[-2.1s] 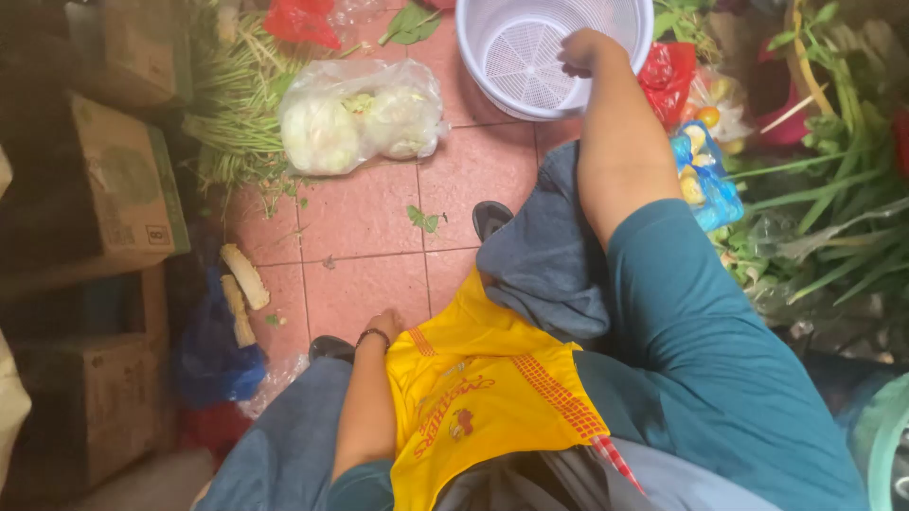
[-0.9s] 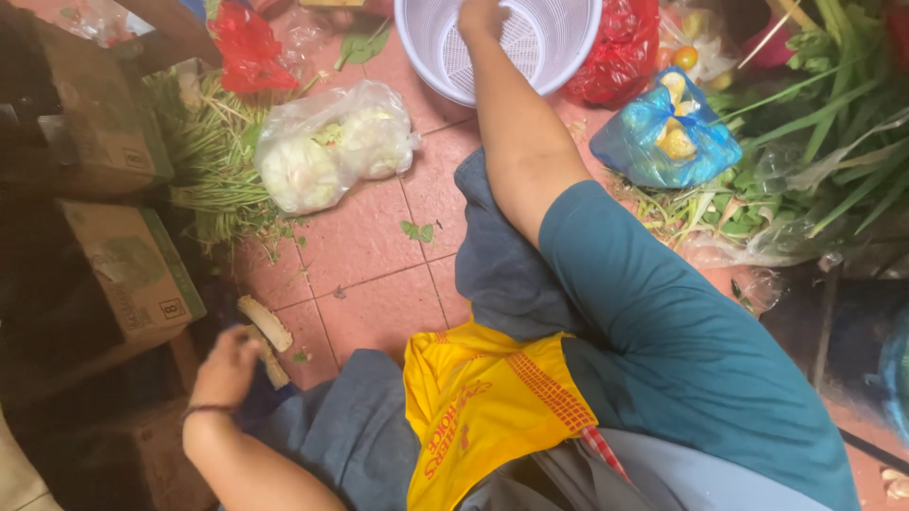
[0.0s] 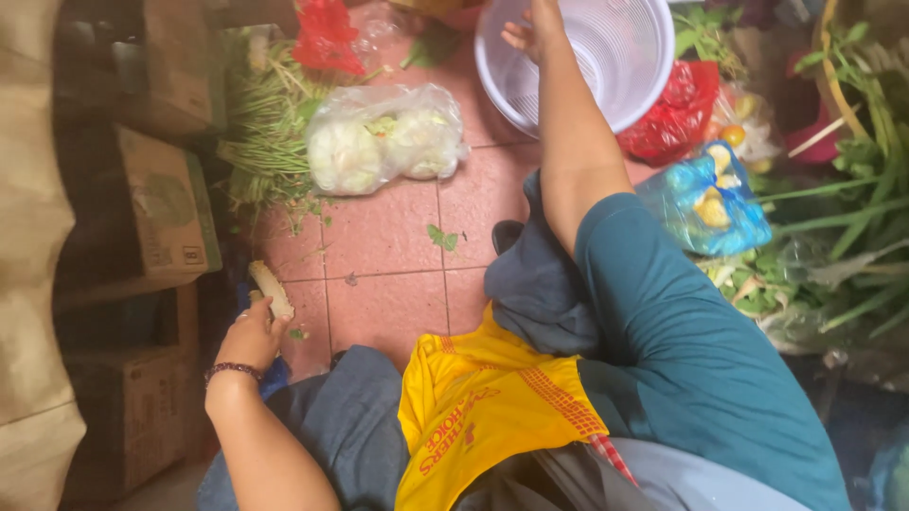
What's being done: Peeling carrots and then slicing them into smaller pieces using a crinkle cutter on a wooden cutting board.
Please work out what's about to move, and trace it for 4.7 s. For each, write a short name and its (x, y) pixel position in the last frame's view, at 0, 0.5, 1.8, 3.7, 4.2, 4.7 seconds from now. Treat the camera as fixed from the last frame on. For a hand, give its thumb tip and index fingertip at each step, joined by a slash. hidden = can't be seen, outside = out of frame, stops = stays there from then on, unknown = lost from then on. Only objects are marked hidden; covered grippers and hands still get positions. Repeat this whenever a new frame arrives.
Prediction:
orange bowl of carrots: hidden outside (173, 267) (183, 196) (229, 204) (256, 290)
left hand: (286, 316)/(268, 298) (285, 319)/(268, 304) (283, 315)/(264, 293) (291, 284)/(276, 262) (288, 292)/(271, 270) (290, 303)/(284, 299)
right hand: outside (515, 9)/outside outside unknown

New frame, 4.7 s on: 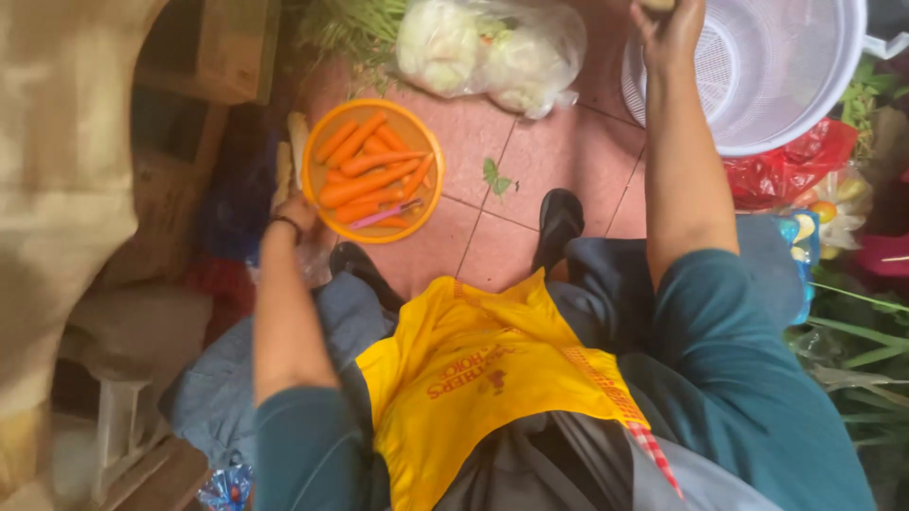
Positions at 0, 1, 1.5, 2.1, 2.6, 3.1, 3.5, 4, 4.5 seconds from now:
orange bowl of carrots: (372, 170) (374, 199) stops
wooden cutting board: hidden (342, 207) (398, 226) (412, 215) (404, 205) (371, 218) (384, 227) (405, 208) (297, 259)
pink peeler: (384, 216) (384, 216) (481, 189) (538, 173) (532, 165) stops
peeled carrot: hidden hidden hidden hidden hidden hidden (432, 197) (446, 151) (379, 190)
left hand: (321, 206)/(315, 199) (335, 257)/(313, 247) (360, 253)/(342, 234) (372, 239)/(367, 229) (369, 233)/(362, 229) (390, 236)/(383, 207) (344, 275)/(339, 280) (405, 274)/(396, 272) (370, 236)/(366, 243)

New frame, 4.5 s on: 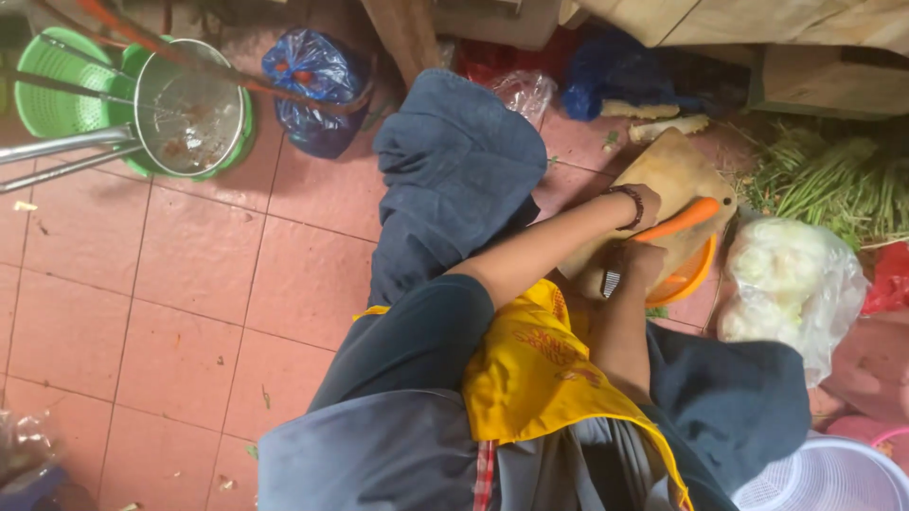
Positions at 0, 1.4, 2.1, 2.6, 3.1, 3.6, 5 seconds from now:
metal crinkle cutter: (609, 282) (647, 229) (636, 216) (635, 214) (699, 285) hidden (704, 270)
peeled carrot: (679, 220) (633, 208) (593, 196) (586, 201) (573, 87) (615, 155) (616, 195)
left hand: (656, 225)/(639, 217) (610, 207)/(642, 194) (602, 213)/(631, 214) (602, 221)/(625, 217) (587, 93)/(579, 56) (599, 151)/(594, 129) (589, 195)/(597, 181)
right hand: (647, 239)/(652, 252) (643, 239)/(655, 239) (633, 229)/(647, 224) (618, 225)/(641, 221) (692, 286)/(701, 290) (557, 224)/(558, 223) (693, 272)/(705, 272)

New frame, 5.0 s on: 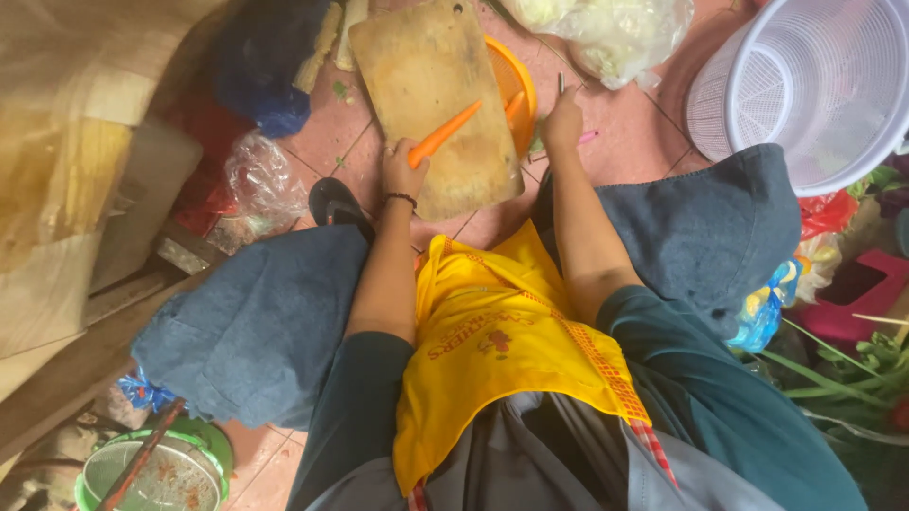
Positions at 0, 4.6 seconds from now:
peeled carrot: (442, 135) (413, 82)
left hand: (427, 159)/(418, 145) outside
right hand: (556, 103)/(562, 91) (136, 284)/(66, 241)

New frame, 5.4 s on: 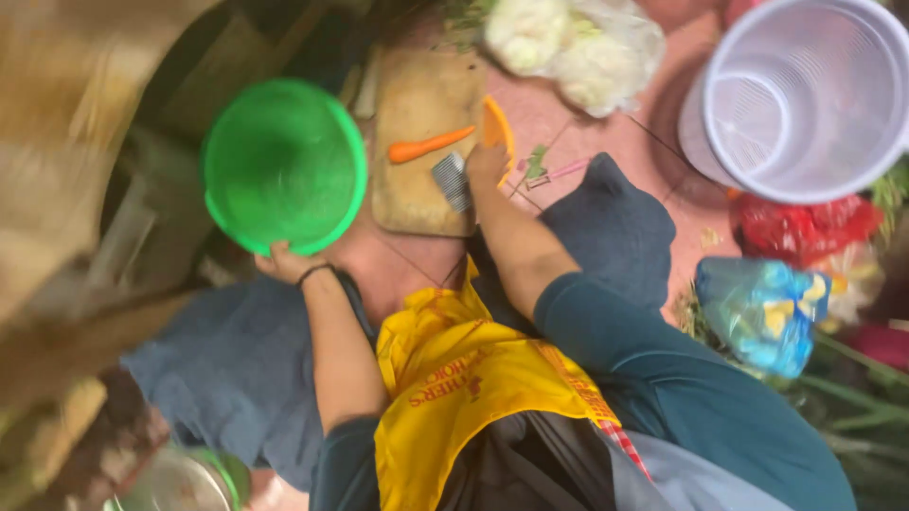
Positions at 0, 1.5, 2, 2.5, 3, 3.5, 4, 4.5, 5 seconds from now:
wooden cutting board: (426, 142) (526, 102) (366, 186) (340, 191) (354, 201) (385, 200) (409, 196) (387, 184) (387, 184)
metal crinkle cutter: (452, 182) (452, 182) (452, 182) (391, 212) (453, 197) (509, 170) (472, 161) (468, 154) (410, 174)
peeled carrot: (428, 145) (428, 145) (428, 145) (428, 145) (428, 145) (428, 145) (428, 145) (398, 191) (390, 208)
green plastic basket: (284, 168) (379, 191) (457, 171) stops
left hand: (283, 238)/(259, 232) (339, 234)/(321, 226) (313, 232)/(321, 231) (322, 227)/(304, 232) (326, 235)/(302, 229) (345, 225)/(324, 213) (370, 218)/(348, 212) (382, 213)/(358, 199) (386, 231)/(380, 211)
right hand: (479, 141)/(499, 139) (586, 147)/(572, 155) (436, 176)/(440, 191) (390, 233)/(398, 188) (456, 191)/(453, 198) (512, 166)/(510, 174) (472, 175)/(486, 170) (468, 163)/(479, 152) (422, 189)/(422, 178)

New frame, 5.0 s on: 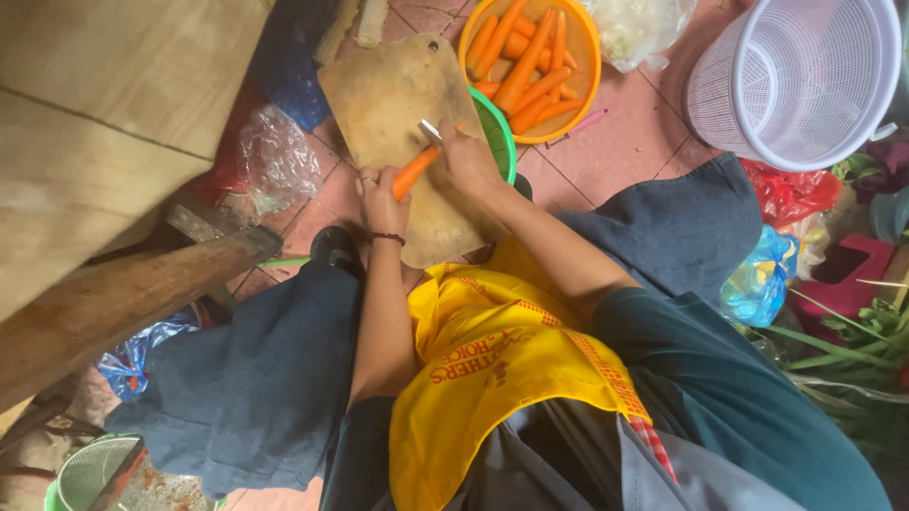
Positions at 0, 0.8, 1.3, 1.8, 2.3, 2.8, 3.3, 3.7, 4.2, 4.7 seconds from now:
metal crinkle cutter: (430, 132) (413, 167) (416, 165) (468, 173) (458, 167) (448, 180) (439, 182) (446, 166) (438, 184) (440, 177)
peeled carrot: (415, 170) (435, 159) (431, 160) (431, 139) stops
left hand: (405, 195)/(400, 173) (423, 198)/(417, 177) (423, 206)/(408, 184) (442, 205)/(426, 183) (442, 186)/(429, 187) stops
right hand: (446, 150)/(448, 137) (435, 181)/(434, 166) (432, 182)/(433, 165) (467, 172)/(461, 161) (463, 191)/(471, 176) (461, 199)/(462, 181) (456, 200)/(445, 173) (458, 195)/(445, 154) (456, 207)/(439, 167) (454, 198)/(440, 158)

